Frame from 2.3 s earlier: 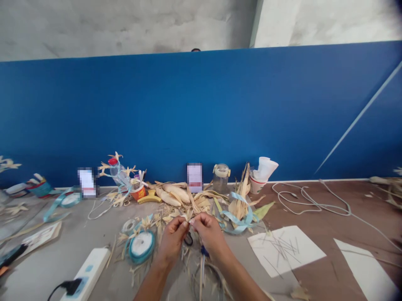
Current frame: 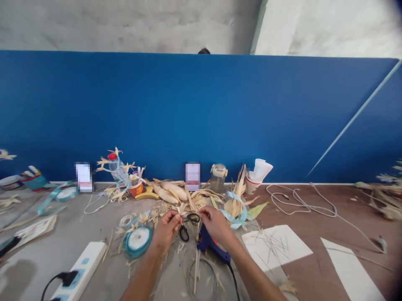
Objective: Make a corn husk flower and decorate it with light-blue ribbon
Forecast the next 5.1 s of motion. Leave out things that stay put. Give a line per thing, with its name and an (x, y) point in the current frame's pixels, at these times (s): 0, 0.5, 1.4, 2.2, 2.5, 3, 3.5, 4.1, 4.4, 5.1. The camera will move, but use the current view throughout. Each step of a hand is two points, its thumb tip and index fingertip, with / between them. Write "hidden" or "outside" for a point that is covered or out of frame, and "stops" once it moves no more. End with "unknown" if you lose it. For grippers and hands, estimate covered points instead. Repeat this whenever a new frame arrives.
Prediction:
small corn husk flower: (182, 212) (178, 211) (182, 212) (188, 219) (191, 223) (193, 226) (193, 227) (193, 230) stops
black-handled scissors: (187, 224) (179, 230) hidden (223, 222) (224, 222) (223, 223) (224, 225) (229, 225) stops
left hand: (181, 214)/(179, 219) (178, 213)/(176, 219) (180, 214)/(179, 220) (185, 221)/(183, 227) (188, 225)/(185, 230) (189, 227)/(187, 231) (190, 228)/(187, 234) (191, 230)/(188, 237) (192, 231)/(189, 238) (192, 232)/(190, 240)
right hand: (202, 214)/(197, 215) (186, 224)/(182, 219) unknown

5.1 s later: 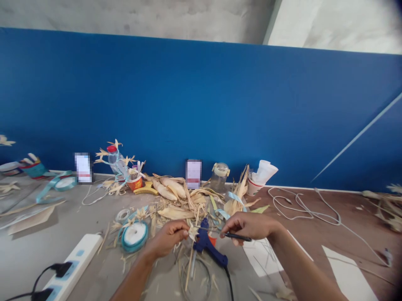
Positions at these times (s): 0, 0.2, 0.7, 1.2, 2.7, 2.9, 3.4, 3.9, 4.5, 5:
small corn husk flower: (192, 232) (192, 232) (192, 235) (191, 241) (190, 242) (190, 241) (189, 239) (189, 240) (189, 239) (191, 243)
left hand: (190, 232)/(187, 239) (190, 232)/(188, 239) (190, 233)/(188, 241) (187, 237)/(186, 250) (187, 239)/(185, 250) (186, 238)/(185, 249) (184, 236)/(185, 247) (184, 236)/(183, 247) (184, 236)/(184, 246) (187, 237)/(187, 248)
right hand: (234, 243)/(222, 241) (234, 242)/(223, 242) (236, 240)/(225, 237) (238, 242)/(222, 237) (235, 250)/(221, 245) (235, 248)/(220, 244) (231, 250)/(218, 244) (230, 248)/(219, 239) (231, 251)/(216, 241) (235, 247)/(220, 246)

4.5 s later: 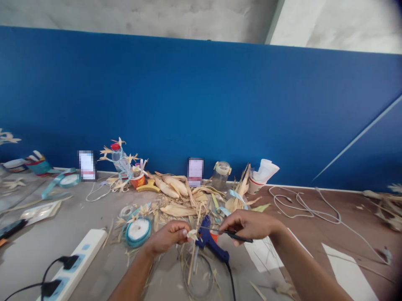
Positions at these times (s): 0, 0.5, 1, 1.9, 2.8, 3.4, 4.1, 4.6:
small corn husk flower: (192, 235) (194, 238) (194, 238) (188, 226) (188, 235) (187, 235) (176, 203) (172, 204)
black-handled scissors: (229, 234) (231, 235) (230, 236) (224, 229) (229, 237) (229, 237) (199, 216) (179, 221)
left hand: (188, 231)/(187, 242) (190, 233)/(190, 243) (190, 233)/(189, 243) (184, 224)/(185, 233) (185, 231)/(186, 242) (185, 232)/(186, 243) (175, 205)/(176, 207) (168, 203)/(170, 206)
right hand: (233, 247)/(219, 237) (238, 243)/(223, 241) (237, 244)/(222, 241) (226, 238)/(215, 234) (235, 248)/(220, 242) (234, 248)/(220, 243) (201, 222)/(201, 214) (181, 212)/(179, 216)

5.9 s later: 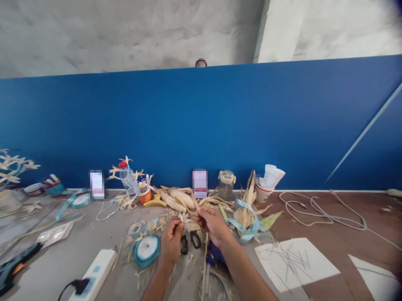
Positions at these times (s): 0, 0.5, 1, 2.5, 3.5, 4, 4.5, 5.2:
small corn husk flower: (184, 217) (184, 218) (179, 213) (178, 214) stops
black-handled scissors: (189, 237) (189, 237) (189, 237) (195, 235) (184, 241) (187, 242) (187, 244) (200, 232)
left hand: (183, 223)/(184, 227) (184, 223)/(185, 225) (179, 219)/(180, 222) (177, 219)/(179, 222) stops
right hand: (197, 207)/(198, 216) (214, 251)/(213, 251) (210, 261)/(207, 258) (197, 244)/(196, 228) (181, 248)/(176, 240) (188, 250)/(180, 245) (187, 252)/(179, 241) (197, 238)/(191, 231)

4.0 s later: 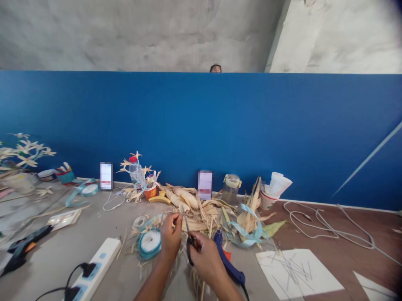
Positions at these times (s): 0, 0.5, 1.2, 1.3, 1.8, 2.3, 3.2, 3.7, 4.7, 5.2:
small corn husk flower: (182, 212) (182, 212) (180, 210) (181, 210) (182, 212) (182, 213) (182, 213) (181, 212) (193, 222) (204, 234)
black-handled scissors: (190, 239) (190, 241) (203, 230) (202, 234) (193, 239) (192, 240) (192, 242) (207, 230) (232, 242) (252, 261)
left hand: (180, 216)/(182, 218) (181, 217)/(183, 219) (181, 214)/(182, 217) (181, 214)/(182, 217) (180, 217)/(182, 219) (180, 218)/(182, 221) (180, 218)/(181, 221) (180, 215)/(182, 220) (192, 223)/(194, 230) (200, 233)/(204, 238)
right hand: (192, 246)/(184, 241) (191, 248)/(183, 237) (201, 235)/(195, 228) (200, 238)/(194, 231) (191, 246)/(186, 236) (191, 249)/(186, 247) (192, 251)/(186, 247) (202, 234)/(199, 226) (236, 251)/(225, 251) (256, 271)/(243, 272)

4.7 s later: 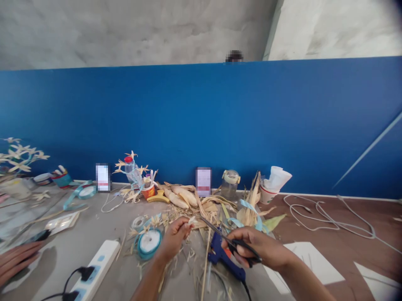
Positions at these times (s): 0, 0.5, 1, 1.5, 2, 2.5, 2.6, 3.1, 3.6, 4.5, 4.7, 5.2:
small corn husk flower: (192, 222) (203, 232) (203, 234) (205, 235) (206, 236) (206, 234) (205, 233) (200, 226) (192, 220) (191, 215) stops
black-handled scissors: (230, 242) (251, 260) (250, 260) (249, 260) (248, 261) (245, 263) (245, 260) (241, 259) (224, 245) (194, 249) stops
left hand: (190, 222)/(192, 230) (198, 232)/(203, 237) (199, 234)/(204, 239) (199, 236)/(204, 241) (201, 236)/(204, 241) (200, 234)/(203, 240) (199, 235)/(203, 240) (195, 230)/(199, 232) (189, 224)/(192, 224) (186, 222)/(190, 220) stops
right hand: (235, 250)/(224, 250) (256, 269)/(243, 270) (255, 270)/(242, 271) (254, 270)/(241, 270) (250, 272)/(241, 272) (245, 271)/(234, 270) (243, 266)/(235, 266) (240, 272)/(230, 266) (226, 252)/(220, 245) (195, 213)/(191, 214) stops

